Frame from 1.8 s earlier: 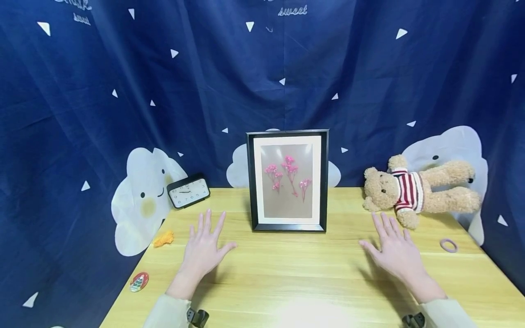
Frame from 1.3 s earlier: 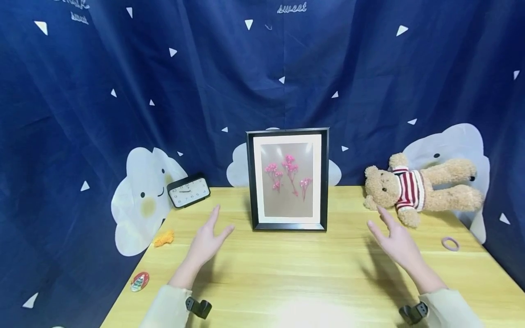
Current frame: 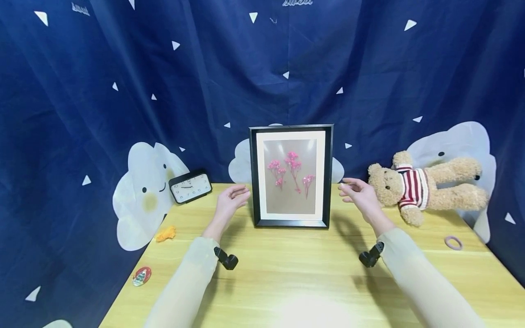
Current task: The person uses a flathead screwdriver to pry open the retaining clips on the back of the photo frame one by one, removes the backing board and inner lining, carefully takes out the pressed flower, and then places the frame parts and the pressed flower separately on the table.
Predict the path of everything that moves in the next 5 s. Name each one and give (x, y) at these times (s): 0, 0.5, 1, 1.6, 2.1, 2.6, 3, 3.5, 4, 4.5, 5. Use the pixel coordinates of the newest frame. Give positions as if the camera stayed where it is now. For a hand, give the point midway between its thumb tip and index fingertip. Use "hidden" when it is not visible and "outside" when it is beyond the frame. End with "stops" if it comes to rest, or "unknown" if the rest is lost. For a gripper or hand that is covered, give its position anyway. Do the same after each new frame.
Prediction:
black photo frame: (291, 177) (291, 177) (291, 176) (292, 180) (293, 183) (294, 190) (294, 193) (297, 201) (303, 218) (300, 232) (298, 239)
left hand: (245, 190) (250, 186) (252, 184) (253, 188) (251, 193) (247, 196) (248, 200) (248, 209) (243, 215) (251, 226) (252, 232)
right hand: (341, 183) (332, 178) (330, 179) (332, 183) (332, 184) (334, 193) (336, 200) (339, 203) (342, 216) (341, 235) (346, 233)

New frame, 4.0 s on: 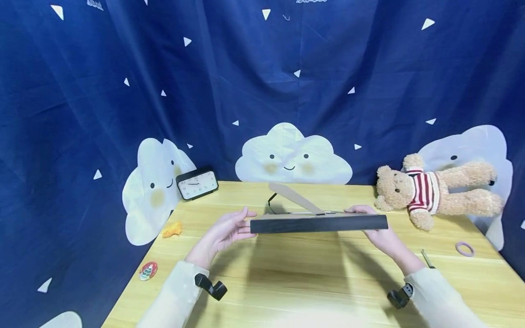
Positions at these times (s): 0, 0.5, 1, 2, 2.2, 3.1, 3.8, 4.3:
black photo frame: (312, 219) (309, 232) (306, 240) (303, 253) (303, 252) (300, 242) stops
left hand: (250, 214) (259, 225) (259, 231) (260, 241) (260, 242) (261, 233) (260, 234) (258, 219)
right hand: (351, 218) (350, 237) (354, 235) (344, 247) (343, 247) (339, 238) (339, 239) (342, 228)

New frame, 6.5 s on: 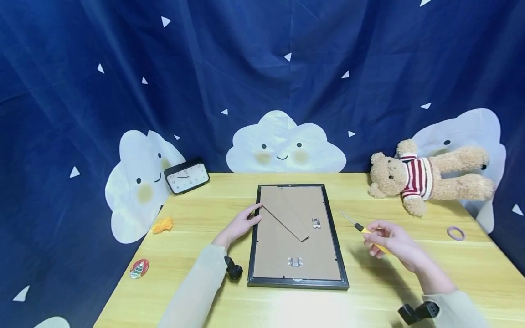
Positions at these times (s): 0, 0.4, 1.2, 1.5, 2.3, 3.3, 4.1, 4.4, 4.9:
yellow-handled screwdriver: (366, 233) (327, 232) (301, 240) (294, 243) (284, 240) (282, 238) (280, 237) (275, 234) (277, 234)
right hand: (365, 237) (328, 237) (300, 245) (292, 248) (284, 242) (285, 240) (282, 239) (276, 235) (275, 235)

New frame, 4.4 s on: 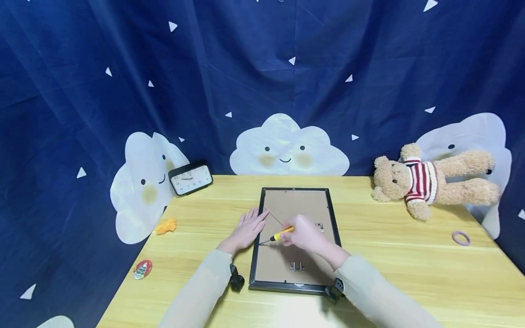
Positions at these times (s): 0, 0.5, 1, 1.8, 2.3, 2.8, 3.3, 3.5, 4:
yellow-handled screwdriver: (278, 236) (280, 237) (278, 235) (265, 230) (282, 237) (270, 234) (283, 232) (300, 231) (319, 229)
right hand: (279, 237) (278, 237) (278, 234) (262, 229) (282, 234) (268, 232) (280, 231) (300, 230) (322, 227)

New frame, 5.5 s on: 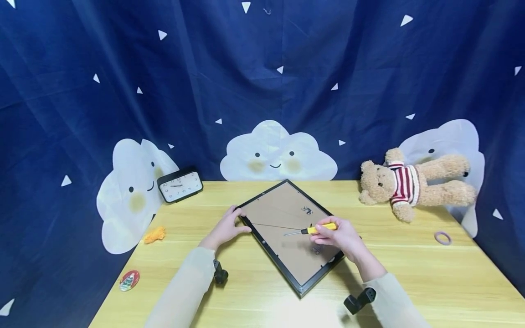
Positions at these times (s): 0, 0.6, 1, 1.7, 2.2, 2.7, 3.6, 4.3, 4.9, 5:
black photo frame: (294, 231) (309, 241) (318, 244) stops
yellow-handled screwdriver: (312, 231) (308, 228) (305, 229) (306, 234) (307, 236) (307, 235) (288, 239) stops
left hand: (247, 224) (253, 242) (256, 248) (265, 223) (265, 224) (262, 237) (261, 242) stops
right hand: (315, 228) (311, 226) (309, 227) (310, 232) (310, 234) (311, 234) (291, 238) stops

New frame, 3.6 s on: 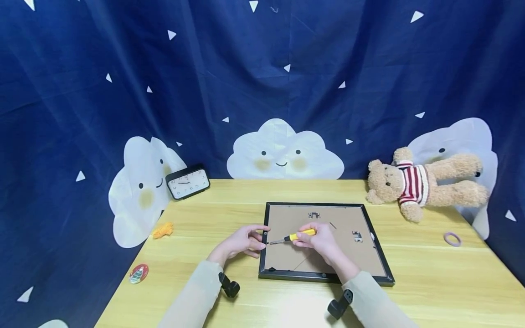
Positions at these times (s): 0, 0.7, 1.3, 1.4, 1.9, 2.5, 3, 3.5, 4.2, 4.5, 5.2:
yellow-handled screwdriver: (293, 237) (292, 239) (292, 239) (292, 239) (291, 240) (287, 234) (283, 230) (277, 229) (285, 231) (282, 231) (273, 230)
right hand: (297, 236) (295, 238) (296, 238) (296, 238) (293, 240) (289, 233) (282, 228) (275, 227) (287, 228) (283, 230) (271, 226)

